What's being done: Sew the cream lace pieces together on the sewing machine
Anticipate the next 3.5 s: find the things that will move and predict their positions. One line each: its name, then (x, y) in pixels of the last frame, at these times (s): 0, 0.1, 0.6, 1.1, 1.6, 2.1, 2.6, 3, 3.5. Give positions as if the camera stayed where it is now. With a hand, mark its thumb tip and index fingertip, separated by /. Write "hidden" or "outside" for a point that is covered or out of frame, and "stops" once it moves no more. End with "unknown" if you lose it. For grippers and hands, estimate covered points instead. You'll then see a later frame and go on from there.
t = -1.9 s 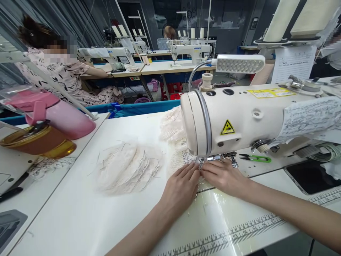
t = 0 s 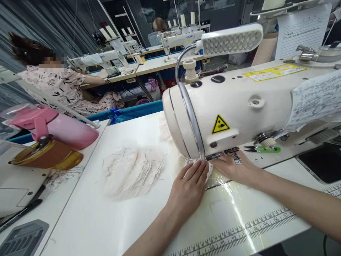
cream lace piece: (195, 162) (195, 162) (188, 160) (187, 159) (187, 158) (187, 158) (186, 159) (185, 160) (183, 159)
left hand: (206, 179)/(212, 166) (205, 180)/(211, 166) (198, 177)/(205, 166) (200, 176)/(206, 165) (204, 175)/(206, 162) (203, 174)/(207, 162) (203, 175)/(208, 164) (204, 176)/(206, 163) (203, 175)/(205, 161)
right hand: (222, 160)/(215, 162) (221, 161)/(214, 162) (212, 171)/(206, 172) (213, 171)/(206, 173) (217, 165)/(210, 170) (221, 159)/(212, 163) (217, 164)/(207, 163) (210, 173)/(205, 164) (209, 171)/(205, 159)

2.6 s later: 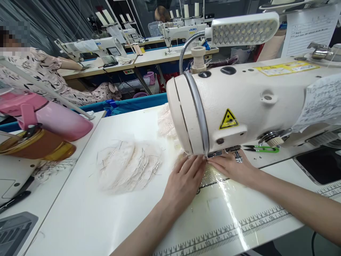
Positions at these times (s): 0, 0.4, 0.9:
right hand: (215, 161)/(206, 160) (209, 170)/(204, 161) (208, 168)/(204, 156)

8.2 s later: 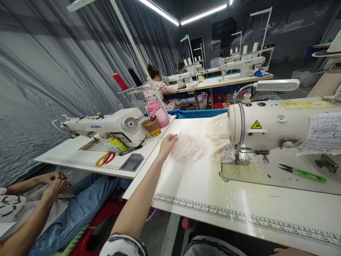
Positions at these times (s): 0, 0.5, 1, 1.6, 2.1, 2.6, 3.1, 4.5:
cream lace piece: (184, 146) (189, 147) (195, 145) (231, 189) (224, 182) (231, 175) (231, 172) (229, 169)
left hand: (179, 136)/(177, 135) (184, 136)/(182, 135) (203, 148)/(204, 148) (251, 237)/(239, 207) (233, 164)/(235, 159) (238, 175)/(243, 166) (233, 166)/(238, 159) (233, 164)/(239, 157)

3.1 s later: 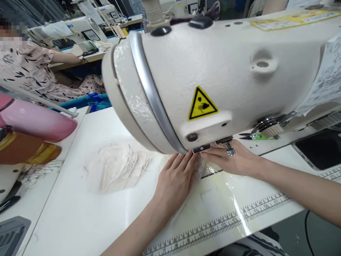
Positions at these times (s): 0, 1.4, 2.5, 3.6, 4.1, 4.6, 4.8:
cream lace piece: (194, 178) (190, 175) (191, 166) (193, 170) (195, 165) (191, 160) (189, 160)
left hand: (194, 168)/(199, 152) (193, 165)/(199, 150) (181, 166)/(191, 167) (187, 171)/(199, 155) (192, 171)/(200, 155) (194, 172)/(202, 158) (191, 173)/(199, 159)
right hand: (216, 153)/(204, 154) (215, 154)/(203, 157) (206, 163)/(199, 163) (209, 158)/(202, 165) (211, 156)/(206, 162) (209, 155)/(202, 155) (209, 158)/(199, 160)

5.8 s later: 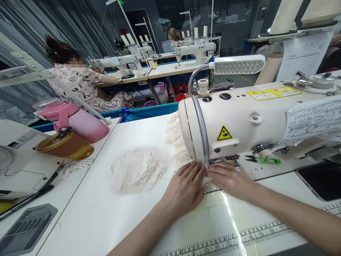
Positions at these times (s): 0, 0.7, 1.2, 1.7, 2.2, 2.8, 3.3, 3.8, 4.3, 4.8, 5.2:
cream lace piece: (198, 165) (201, 170) (201, 166) (198, 167) (199, 173) (196, 174) (199, 167) (199, 172) (197, 169) (195, 165) (195, 165)
left hand: (201, 186)/(207, 170) (204, 186)/(209, 168) (201, 180)/(208, 172) (199, 180)/(204, 174) (200, 184)/(202, 186) (202, 186)/(196, 197) (202, 190)/(207, 181) (202, 191)/(209, 172) (201, 190)/(209, 171) (204, 187)/(209, 169) (208, 184)/(210, 168)
right hand: (215, 174)/(208, 176) (218, 170)/(213, 168) (219, 169)/(212, 167) (215, 174)/(208, 172) (212, 183)/(209, 185) (210, 190)/(209, 193) (212, 188)/(207, 191) (214, 188)/(207, 191) (210, 190)/(206, 192) (214, 184)/(209, 188) (218, 178)/(212, 183)

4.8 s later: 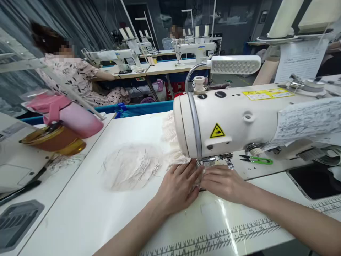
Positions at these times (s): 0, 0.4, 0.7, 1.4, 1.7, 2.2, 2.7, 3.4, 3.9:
cream lace piece: (190, 162) (190, 163) (193, 165) (188, 165) (187, 162) (184, 159) (184, 158) (183, 157) (181, 155)
left hand: (198, 184)/(204, 167) (202, 182)/(205, 166) (203, 184)/(205, 165) (200, 183)/(202, 175) (196, 178)/(200, 174) (195, 176)/(199, 168) (198, 179)/(204, 168) (199, 176)/(203, 164) (199, 176)/(202, 164)
right hand: (207, 182)/(202, 186) (212, 176)/(206, 181) (212, 174)/(207, 174) (210, 176)/(203, 180) (209, 176)/(204, 179) (208, 171)/(202, 173) (209, 166)/(203, 166) (210, 163)/(201, 160) (208, 173)/(204, 166)

